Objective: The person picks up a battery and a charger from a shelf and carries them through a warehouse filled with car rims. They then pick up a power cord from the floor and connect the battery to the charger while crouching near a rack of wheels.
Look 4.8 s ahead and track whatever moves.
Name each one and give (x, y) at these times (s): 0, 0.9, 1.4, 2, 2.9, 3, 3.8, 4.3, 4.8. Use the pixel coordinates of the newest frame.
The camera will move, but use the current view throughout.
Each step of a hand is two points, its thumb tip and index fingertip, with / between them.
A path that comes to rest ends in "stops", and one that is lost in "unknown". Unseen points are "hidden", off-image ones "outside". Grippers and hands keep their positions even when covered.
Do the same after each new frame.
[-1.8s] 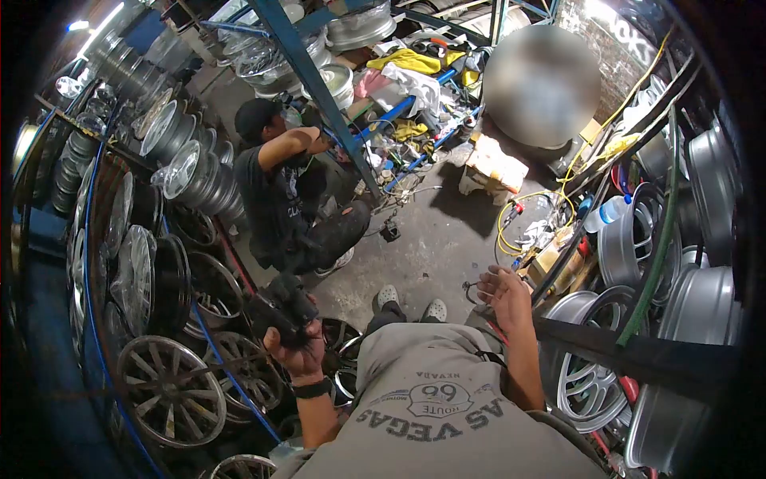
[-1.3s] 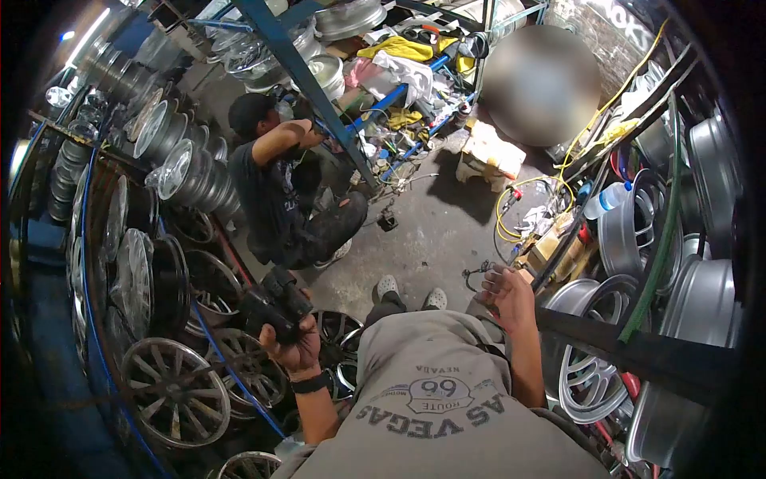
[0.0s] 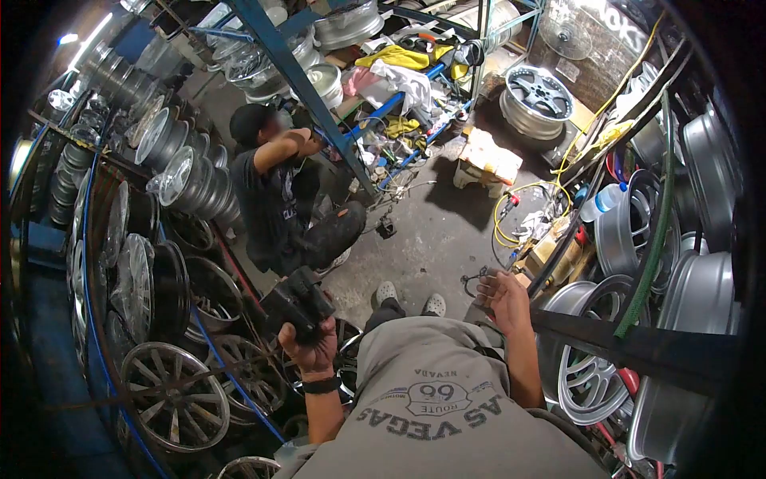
bunch of black and red tool batteries: (298, 307) (312, 306) (309, 307) (298, 308) (349, 259) (351, 261) (353, 267) (356, 259) (354, 260)
small black battery charger with cord: (385, 228) (385, 228) (385, 228) (385, 228) (385, 228) (385, 228) (419, 240) (429, 252) (428, 255)
left hand: (285, 328)/(290, 281) (303, 329)/(295, 279) (301, 328)/(298, 279) (288, 329)/(292, 288) (347, 269)/(340, 247) (349, 272)/(341, 252) (356, 275)/(341, 257) (358, 267)/(346, 248) (356, 268)/(344, 249)
right hand: (501, 275)/(491, 271) (500, 275)/(491, 272) (498, 275)/(489, 272) (492, 274)/(483, 272) (403, 252)/(408, 248) (400, 247)/(406, 241) (413, 248)/(424, 237) (426, 261)/(438, 248) (406, 261)/(404, 254)

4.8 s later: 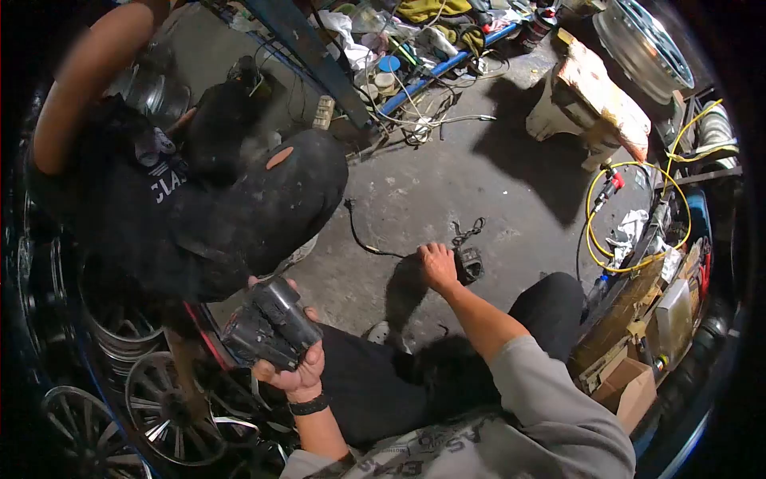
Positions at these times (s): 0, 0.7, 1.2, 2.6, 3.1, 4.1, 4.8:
bunch of black and red tool batteries: (270, 326) (275, 314) (276, 312) (282, 294) (285, 294) (280, 307) (284, 307)
small black battery charger with cord: (469, 263) (469, 263) (466, 259) (484, 249) (497, 256) (495, 233) (482, 246)
left hand: (265, 370)/(251, 281) (269, 360)/(260, 271) (267, 356)/(260, 268) (265, 339)/(274, 242) (269, 337)/(278, 241) (268, 357)/(270, 256) (274, 359)/(274, 254)
right hand: (422, 265)/(420, 251) (427, 274)/(426, 264) (454, 269)/(480, 255) (461, 255)/(498, 215) (483, 247)/(498, 218) (500, 221)/(504, 225) (476, 258)/(480, 255)

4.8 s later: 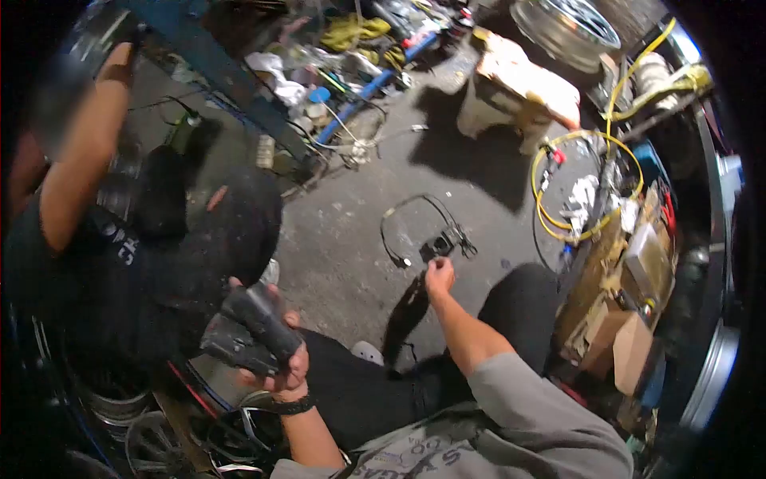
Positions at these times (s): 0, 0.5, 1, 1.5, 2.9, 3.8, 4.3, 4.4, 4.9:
small black battery charger with cord: (439, 247) (439, 247) (439, 247) (439, 247) (428, 235) (408, 254) (404, 261) stops
left hand: (249, 381)/(234, 285) (246, 387)/(225, 293) (244, 378)/(226, 290) (235, 368)/(221, 284) (241, 374)/(227, 281) (249, 377)/(230, 281) (248, 370)/(234, 275) (248, 370)/(235, 275) (249, 376)/(234, 279)
right hand: (434, 262)/(438, 259) (395, 257)/(403, 251) (395, 177)/(398, 175) (366, 136)/(357, 138) (418, 242)/(433, 242) (406, 269)/(425, 249) (399, 277)/(420, 256) stops

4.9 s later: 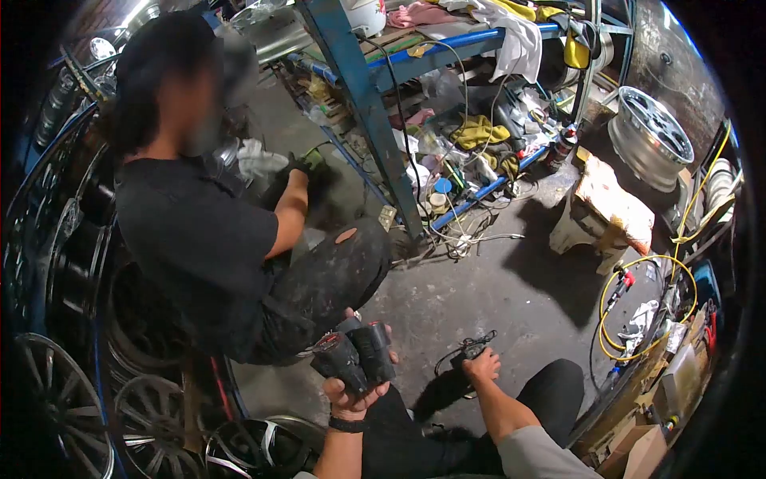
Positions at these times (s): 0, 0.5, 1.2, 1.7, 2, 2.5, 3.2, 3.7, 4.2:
bunch of black and red tool batteries: (354, 357) (360, 357) (357, 359) (351, 359) (341, 349) (329, 375) (331, 361) (330, 360) (316, 369)
small black battery charger with cord: (473, 350) (473, 350) (472, 351) (505, 265) (492, 242) (475, 304) (474, 308) stops
larger black corded charger with white label: hidden hidden hidden hidden hidden (336, 210) (355, 241) (359, 282) (397, 319)
left hand: (337, 388)/(352, 312) (342, 389)/(355, 311) (340, 390)/(352, 312) (326, 391)/(348, 309) (305, 369)/(342, 304) (305, 407)/(328, 326) (312, 395)/(325, 314) (308, 395)/(323, 314) (296, 408)/(307, 323)
right hand: (465, 364)/(486, 351) (467, 365)/(486, 352) (465, 366)/(486, 351) (505, 259)/(502, 265) (486, 236)/(497, 238) (468, 313)/(489, 300) (405, 200)/(395, 205) (423, 266)/(404, 257) (447, 272)/(432, 276)

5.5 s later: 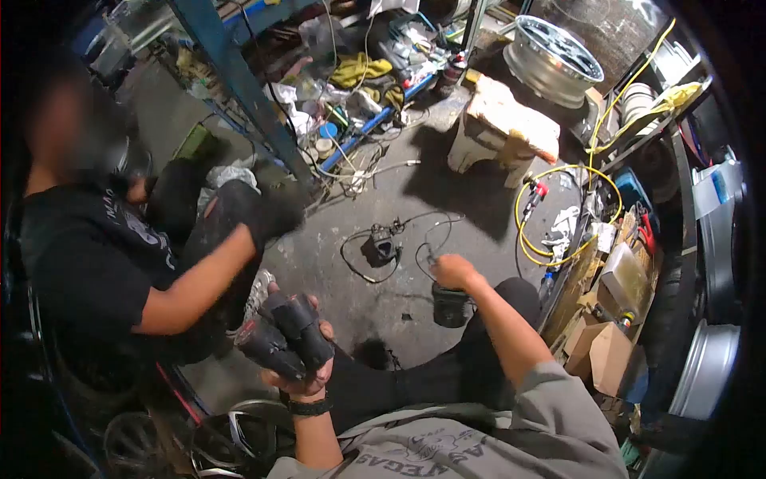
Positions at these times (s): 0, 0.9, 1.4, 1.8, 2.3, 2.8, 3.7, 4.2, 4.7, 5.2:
bunch of black and red tool batteries: (284, 335) (265, 347) (258, 362) (275, 354) (277, 355) (267, 359) (236, 368) (242, 383) (226, 385) hidden
small black battery charger with cord: (383, 243) (383, 243) (383, 243) (383, 243) (383, 243) (383, 243) (378, 270) (377, 342) (368, 324) hidden
larger black corded charger with white label: (450, 305) (401, 304) (382, 316) (382, 316) (382, 316) (382, 316) (382, 316) (370, 355) (361, 331) (474, 202)
left hand: (268, 380)/(273, 288) (254, 387)/(256, 301) (251, 395)/(244, 319) (268, 389)/(256, 315) (266, 390)/(263, 308) (253, 395)/(254, 312) (219, 394)/(225, 316) (238, 422)/(229, 334) (219, 426)/(214, 337) unknown
right hand: (430, 269)/(438, 271) (433, 299)/(437, 297) (413, 225)/(410, 214) (403, 242)/(400, 235) (410, 247)/(418, 253) (402, 257)/(416, 255) (379, 282)/(381, 262) (388, 347)/(373, 341) (379, 334)/(370, 310) (513, 225)/(449, 219)

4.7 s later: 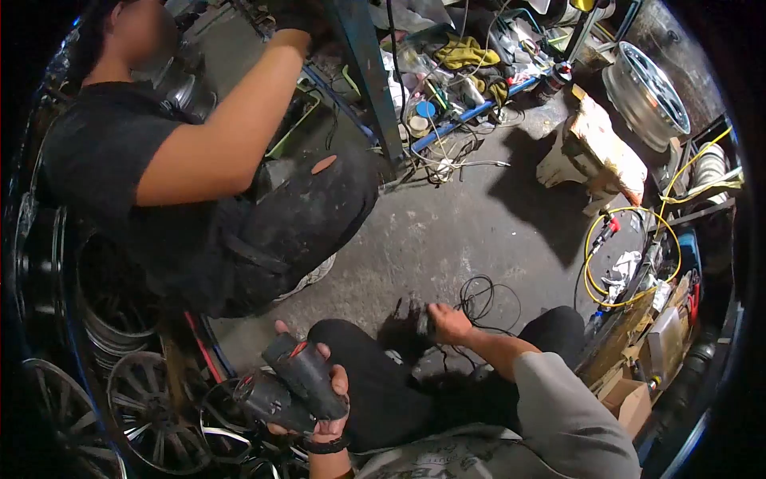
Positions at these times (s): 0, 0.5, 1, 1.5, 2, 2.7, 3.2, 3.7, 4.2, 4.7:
larger black corded charger with white label: (420, 329) (645, 283) hidden hidden hidden hidden hidden hidden hidden hidden
right hand: (432, 333)/(430, 306) (632, 290)/(573, 260) unknown

